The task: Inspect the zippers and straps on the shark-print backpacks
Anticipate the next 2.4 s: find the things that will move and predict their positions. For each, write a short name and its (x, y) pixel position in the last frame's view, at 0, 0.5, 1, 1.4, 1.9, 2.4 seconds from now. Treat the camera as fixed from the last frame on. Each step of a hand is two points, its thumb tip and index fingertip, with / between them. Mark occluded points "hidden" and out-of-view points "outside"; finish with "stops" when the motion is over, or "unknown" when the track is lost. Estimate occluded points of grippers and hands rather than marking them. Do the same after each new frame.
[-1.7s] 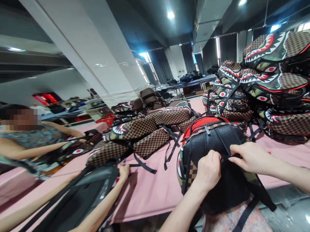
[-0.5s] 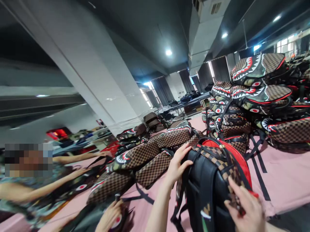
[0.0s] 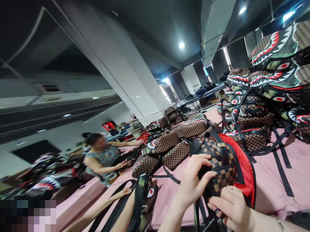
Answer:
shark-print checkered backpack: (220, 180) (219, 178) (218, 178) (222, 173) (224, 180) (224, 184)
red-handled thread snips: (218, 211) (228, 171) (236, 140) (245, 156) (250, 165) (254, 169)
left hand: (212, 172)/(212, 170) (189, 149)/(190, 151) (253, 180)/(245, 169) unknown
right hand: (218, 208)/(210, 206) (221, 183)/(212, 182) (227, 139)/(225, 138) (239, 155)/(231, 153) (240, 163)/(235, 162) (248, 174)/(242, 164)

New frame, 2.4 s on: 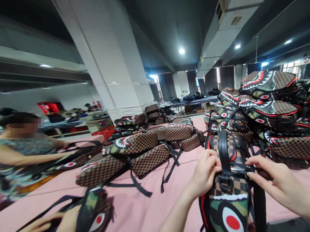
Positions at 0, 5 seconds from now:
shark-print checkered backpack: (228, 186) (220, 230)
left hand: (217, 167)/(219, 171) (181, 228)/(176, 215)
right hand: (252, 175)/(245, 166) (208, 172)/(208, 169)

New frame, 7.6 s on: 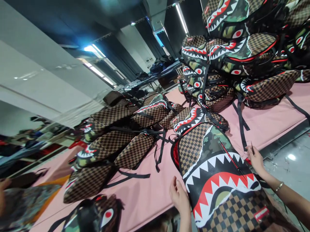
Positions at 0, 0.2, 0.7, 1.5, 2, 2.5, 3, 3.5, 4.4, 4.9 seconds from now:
shark-print checkered backpack: (218, 180) (218, 176) (219, 170) (221, 167) (227, 169) (229, 168) (221, 174) (221, 179) (221, 181) (223, 179)
red-handled thread snips: (252, 151) (240, 140) (222, 136) (243, 146) (239, 147) (259, 160) (287, 221) (291, 223) (297, 210) (287, 208)
left hand: (178, 181)/(176, 176) (195, 152)/(196, 149) (211, 134)/(213, 135) (227, 139)/(229, 139) (231, 140)/(232, 142) (251, 154)/(249, 158) (275, 202)/(276, 205) (272, 197)/(274, 203) (259, 215)/(258, 209) (266, 201)/(271, 207)
right hand: (248, 147)/(245, 147) (240, 141)/(240, 139) (221, 137)/(221, 136) (243, 143)/(241, 144) (240, 148)/(237, 147) (255, 150)/(252, 152) outside/(290, 230) (284, 222)/(283, 225) (292, 190)/(292, 204) (293, 210)/(285, 205)

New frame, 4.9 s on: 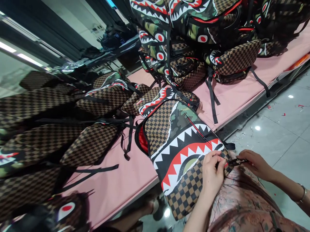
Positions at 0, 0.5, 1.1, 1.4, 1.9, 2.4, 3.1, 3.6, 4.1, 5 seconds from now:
shark-print checkered backpack: (183, 151) (183, 151) (180, 152) (180, 152) (180, 153) (178, 154) (179, 159) (182, 153) (181, 153) (176, 157)
red-handled thread snips: (238, 162) (236, 159) (229, 163) (224, 169) (226, 171) (225, 178) (243, 158) (239, 153) (238, 152) (221, 169)
left hand: (222, 161)/(225, 164) (208, 157)/(210, 162) (209, 172)/(212, 174) (208, 172)/(211, 173) (211, 173)/(218, 169) (209, 178)/(216, 177) (232, 206)/(240, 199) (208, 184)/(211, 185) (205, 183)/(208, 186) (201, 185)/(203, 190)
right hand: (243, 162)/(238, 160) (239, 158)/(235, 158) (234, 163)/(230, 163) (230, 166)/(226, 167) (234, 172)/(229, 169) (226, 184)/(225, 180) (237, 161)/(237, 157) (234, 160)/(237, 156) (234, 159)/(238, 155) (221, 170)/(226, 167)

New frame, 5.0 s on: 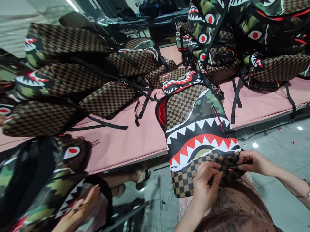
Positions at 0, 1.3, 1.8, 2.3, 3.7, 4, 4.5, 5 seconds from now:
shark-print checkered backpack: (200, 139) hidden (185, 154) (186, 141) (180, 142) (179, 143) (179, 146) (182, 145)
red-handled thread snips: (237, 167) hidden hidden (201, 152) (172, 183) (174, 171) (142, 157) (164, 158)

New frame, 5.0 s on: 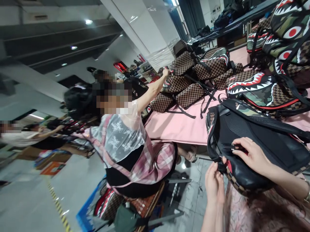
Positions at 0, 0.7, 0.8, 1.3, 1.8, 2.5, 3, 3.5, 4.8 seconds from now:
red-handled thread snips: (237, 148) (227, 158) (226, 157) (229, 159) (229, 160) (236, 163) (228, 161) (228, 163) (240, 160)
left hand: (219, 163)/(221, 159) (221, 164)/(222, 160) (218, 162)/(220, 157) (215, 159)/(218, 165) (215, 159)/(216, 167) (217, 153)/(219, 163) (215, 154)/(218, 163) (215, 155)/(217, 165) (216, 154)/(223, 160)
right hand: (235, 150)/(233, 147) (236, 158)/(229, 155) (235, 157)/(230, 156) (236, 160)/(232, 158) (230, 161)/(227, 160) (234, 164)/(234, 163) (234, 162)/(230, 161) (233, 162)/(230, 164) (237, 163)/(234, 157)

